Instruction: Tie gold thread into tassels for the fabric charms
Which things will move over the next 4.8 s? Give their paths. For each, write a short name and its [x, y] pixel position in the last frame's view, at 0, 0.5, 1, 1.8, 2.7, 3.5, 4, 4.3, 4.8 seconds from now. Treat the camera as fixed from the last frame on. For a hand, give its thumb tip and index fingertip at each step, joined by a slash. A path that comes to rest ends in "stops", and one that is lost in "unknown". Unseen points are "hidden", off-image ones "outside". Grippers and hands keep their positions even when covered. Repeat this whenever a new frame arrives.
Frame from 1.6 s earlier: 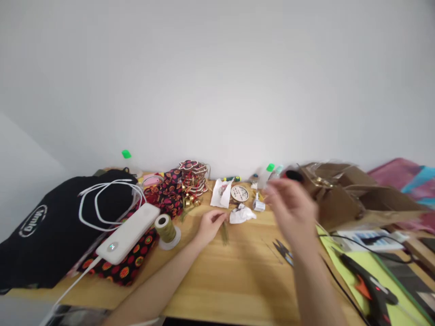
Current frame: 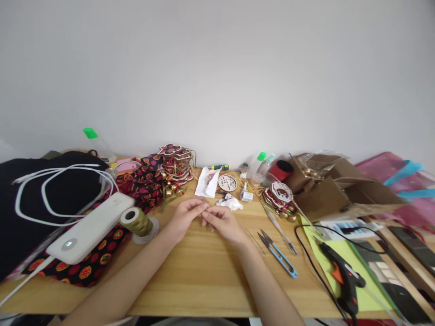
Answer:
olive-gold thread tassel: [205, 216] [202, 212] [206, 207] [213, 212] [214, 221] [211, 221] [210, 221] [211, 222] [213, 216]
left hand: [206, 201]/[208, 202] [201, 197]/[203, 197] [206, 202]/[206, 203] [210, 207]/[209, 211] [215, 218]/[212, 219] [215, 213]/[214, 214] stops
right hand: [201, 213]/[204, 224] [194, 227]/[202, 238] [209, 203]/[207, 202] [212, 198]/[213, 205] [238, 186]/[236, 192] [216, 202]/[219, 206] [217, 201]/[216, 205] [217, 203]/[219, 209] [220, 198]/[220, 204]

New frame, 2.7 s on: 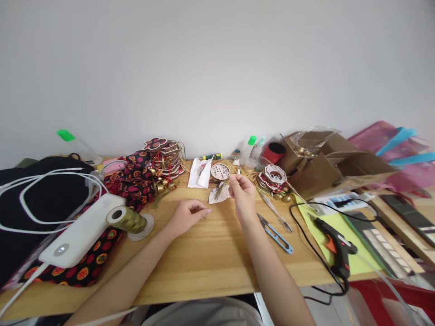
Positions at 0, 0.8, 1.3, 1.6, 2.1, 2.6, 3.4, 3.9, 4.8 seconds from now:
olive-gold thread tassel: [209, 210] [204, 211] [203, 211] [204, 212] [205, 206] [207, 203] [205, 203] [208, 202] [209, 201]
right hand: [228, 174]/[227, 180] [206, 192]/[210, 195] [206, 191]/[208, 195] [205, 193]/[210, 198] [209, 187]/[212, 193] [215, 179]/[213, 188] [202, 195]/[205, 201] [208, 185]/[212, 193] [217, 178]/[216, 188]

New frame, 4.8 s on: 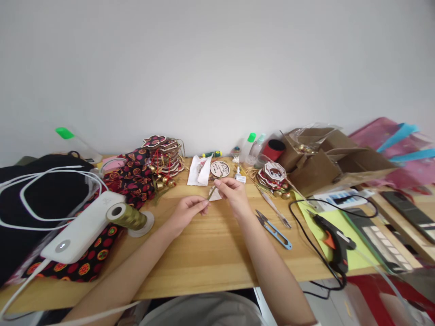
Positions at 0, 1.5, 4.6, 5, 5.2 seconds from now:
olive-gold thread tassel: [209, 198] [209, 210] [197, 208] stops
left hand: [208, 202]/[209, 202] [203, 192]/[207, 189] [201, 196]/[200, 196] [205, 199]/[201, 196] [205, 201]/[201, 195]
right hand: [217, 175]/[216, 185] [205, 196]/[202, 193] [351, 224]/[354, 217] [385, 240]/[390, 237] [386, 251]/[390, 249]

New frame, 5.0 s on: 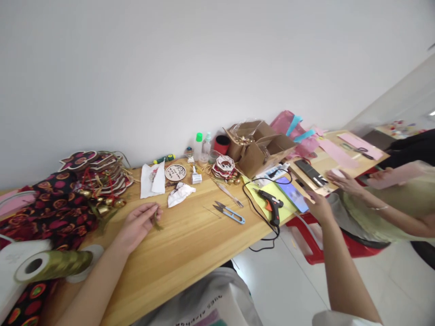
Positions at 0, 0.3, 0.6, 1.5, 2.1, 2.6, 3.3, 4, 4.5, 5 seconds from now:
left hand: [163, 209]/[159, 207] [162, 210]/[157, 206] [163, 208]/[157, 206] [160, 205]/[158, 206] [157, 202]/[158, 205] [156, 201]/[158, 203] [155, 201]/[158, 202] [153, 200]/[158, 200] [153, 199]/[159, 197] [158, 202]/[163, 199]

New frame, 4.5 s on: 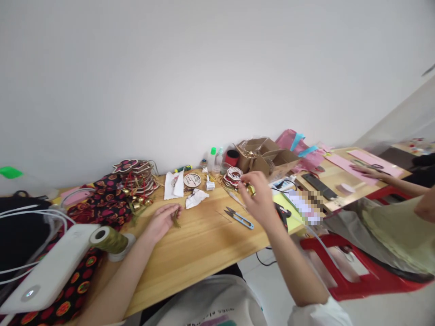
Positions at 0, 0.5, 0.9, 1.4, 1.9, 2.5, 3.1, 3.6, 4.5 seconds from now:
left hand: [174, 201]/[178, 200] [178, 203]/[181, 202] [178, 207]/[181, 208] [179, 208]/[181, 209] [187, 212]/[181, 209] [188, 212]/[182, 210] [188, 211]/[183, 210] [181, 208]/[182, 212] [184, 211]/[185, 215]
right hand: [240, 182]/[239, 182] [183, 201]/[184, 199] [184, 204]/[183, 208] [183, 208]/[183, 211] [182, 209]/[185, 209] [181, 208]/[184, 208] [181, 209]/[183, 210] [187, 205]/[187, 208] [182, 208]/[184, 210]

